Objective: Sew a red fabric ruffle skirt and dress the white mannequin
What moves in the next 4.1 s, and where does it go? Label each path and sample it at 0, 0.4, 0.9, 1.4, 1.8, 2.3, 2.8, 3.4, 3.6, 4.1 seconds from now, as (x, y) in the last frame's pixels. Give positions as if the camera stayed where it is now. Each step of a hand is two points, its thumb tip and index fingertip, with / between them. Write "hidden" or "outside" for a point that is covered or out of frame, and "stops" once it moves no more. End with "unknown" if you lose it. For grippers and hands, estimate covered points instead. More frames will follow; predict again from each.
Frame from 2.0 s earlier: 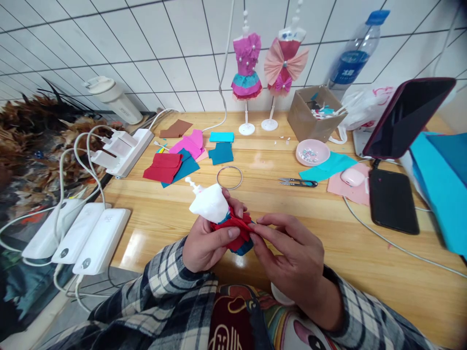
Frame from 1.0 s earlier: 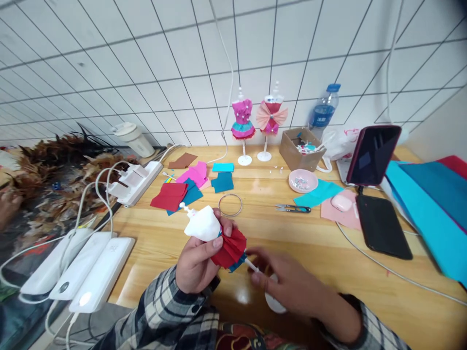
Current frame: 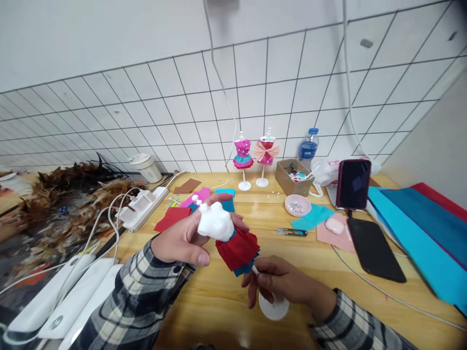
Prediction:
white mannequin with red ruffle skirt: (232, 243) (254, 238) (255, 227) (261, 231) (260, 237) (261, 236) (260, 242) (261, 239) (274, 234) (276, 236)
left hand: (215, 261)/(235, 204) (251, 237)/(256, 203) (257, 233)/(239, 201) (267, 232)/(252, 211) (257, 233)/(251, 217) (257, 233)/(247, 215) (247, 239)/(247, 205) (258, 240)/(258, 207) (272, 237)/(269, 201) (283, 239)/(276, 198)
right hand: (258, 280)/(244, 290) (276, 283)/(253, 293) (268, 237)/(266, 220) (275, 230)/(267, 226) (271, 232)/(266, 228) (269, 231)/(268, 235) (268, 235)/(266, 238) (271, 242)/(264, 238) (272, 242)/(269, 233) (280, 244)/(271, 234)

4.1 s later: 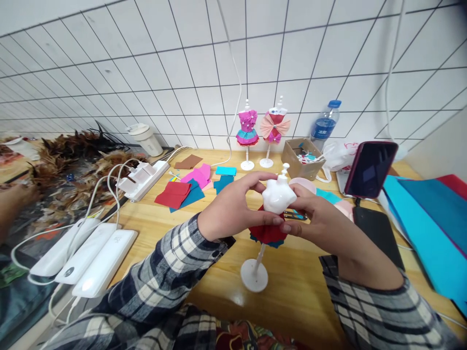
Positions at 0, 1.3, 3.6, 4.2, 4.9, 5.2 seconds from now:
white mannequin with red ruffle skirt: (271, 218) (250, 218) (237, 245) (240, 222) (242, 224) (243, 220)
left hand: (279, 221)/(276, 177) (257, 219)/(243, 187) (224, 254)/(195, 247) (237, 231)/(218, 202) (247, 231)/(226, 205) (250, 226)/(237, 197)
right hand: (274, 226)/(266, 215) (259, 214)/(265, 193) (258, 226)/(260, 228) (260, 225)/(253, 217) (252, 230)/(245, 228) (253, 226)/(248, 219)

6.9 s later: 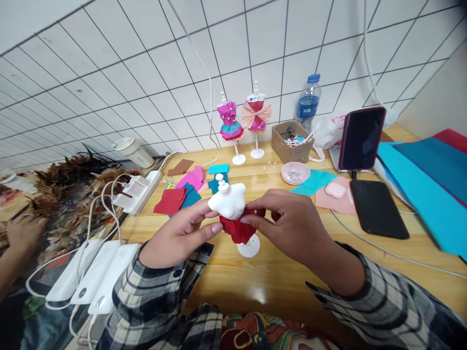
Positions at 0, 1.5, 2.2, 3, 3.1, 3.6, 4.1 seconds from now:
white mannequin with red ruffle skirt: (236, 220) (246, 189) (252, 173) (255, 183) stops
small black thread snips: (304, 195) (304, 195) (291, 194) (288, 202) (289, 204) (293, 207) (292, 207)
left hand: (223, 226)/(236, 206) (246, 193)/(249, 179) (261, 175)/(251, 151) (193, 203)/(192, 199) (189, 206)/(189, 201) (178, 205)/(171, 194) (172, 208)/(176, 205)
right hand: (243, 219)/(242, 213) (285, 183)/(287, 162) (299, 204)/(294, 199) (297, 205)/(292, 205) (297, 205)/(293, 205) stops

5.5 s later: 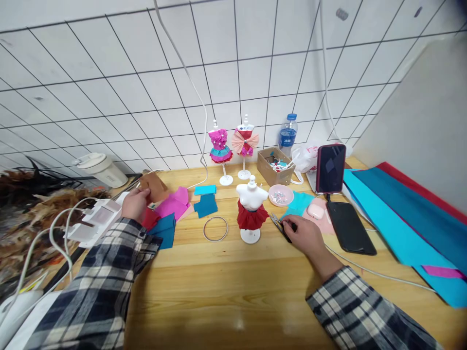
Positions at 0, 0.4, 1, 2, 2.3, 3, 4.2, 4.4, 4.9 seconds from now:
small black thread snips: (280, 227) (278, 224) (281, 277) (251, 249) (246, 258) (246, 256) stops
brown fabric piece: (153, 187) (188, 244) (219, 286) (229, 272) (195, 258) (147, 238) stops
peach fabric piece: (186, 212) (186, 212) (186, 212) (186, 212) (186, 212) hidden (186, 222) (176, 213) (193, 241)
left hand: (159, 188)/(157, 185) (182, 241)/(190, 237) (213, 281)/(230, 269) (219, 262)/(228, 244) unknown
right hand: (285, 223)/(283, 224) (280, 227)/(281, 223) (266, 282)/(267, 272) (240, 251)/(244, 254) (237, 259)/(236, 253) (240, 256)/(237, 255) (240, 258)/(236, 257) (240, 258)/(237, 256) (241, 255)/(235, 253)

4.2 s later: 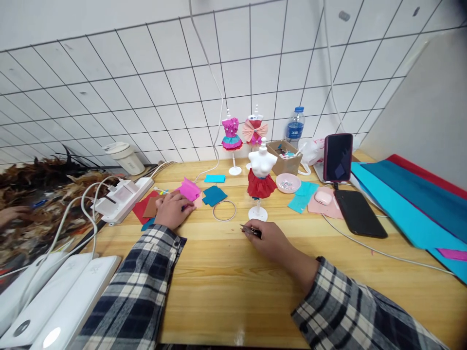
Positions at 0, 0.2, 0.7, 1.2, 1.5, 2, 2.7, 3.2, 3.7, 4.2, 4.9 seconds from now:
small black thread snips: (252, 230) (252, 229) (251, 227) (251, 230) (258, 221) (260, 219) (242, 239) (243, 244) (243, 242) stops
peach fabric piece: (196, 202) (187, 192) (203, 215) (220, 239) (232, 238) (237, 233) (219, 213) (222, 215) stops
left hand: (195, 207)/(192, 205) (179, 193)/(180, 194) (203, 205)/(204, 202) (219, 221)/(220, 218) (208, 211)/(235, 222) (229, 227)/(244, 219) (227, 225)/(224, 213) (231, 229)/(230, 215) (231, 229)/(229, 222) (231, 231)/(230, 216) (232, 231)/(231, 221)
right hand: (247, 233)/(243, 233) (247, 233)/(243, 233) (247, 229)/(241, 229) (235, 240)/(242, 240) (246, 223)/(251, 226) (248, 221)/(246, 212) (240, 228)/(239, 244) (238, 230)/(241, 246) stops

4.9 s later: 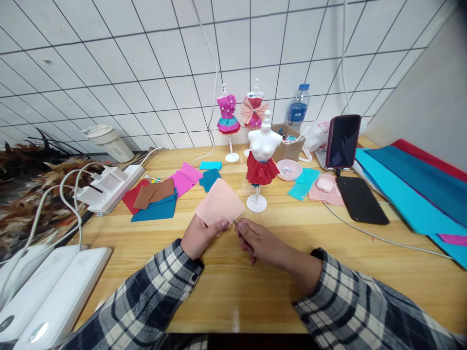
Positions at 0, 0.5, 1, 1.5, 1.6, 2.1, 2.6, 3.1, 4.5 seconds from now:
left hand: (229, 221)/(228, 209) (232, 224)/(230, 207) (226, 220)/(225, 197) (231, 225)/(232, 205) (232, 226)/(232, 207) (233, 226)/(233, 211) (224, 216)/(230, 205) (230, 220)/(229, 205) (234, 225)/(233, 209)

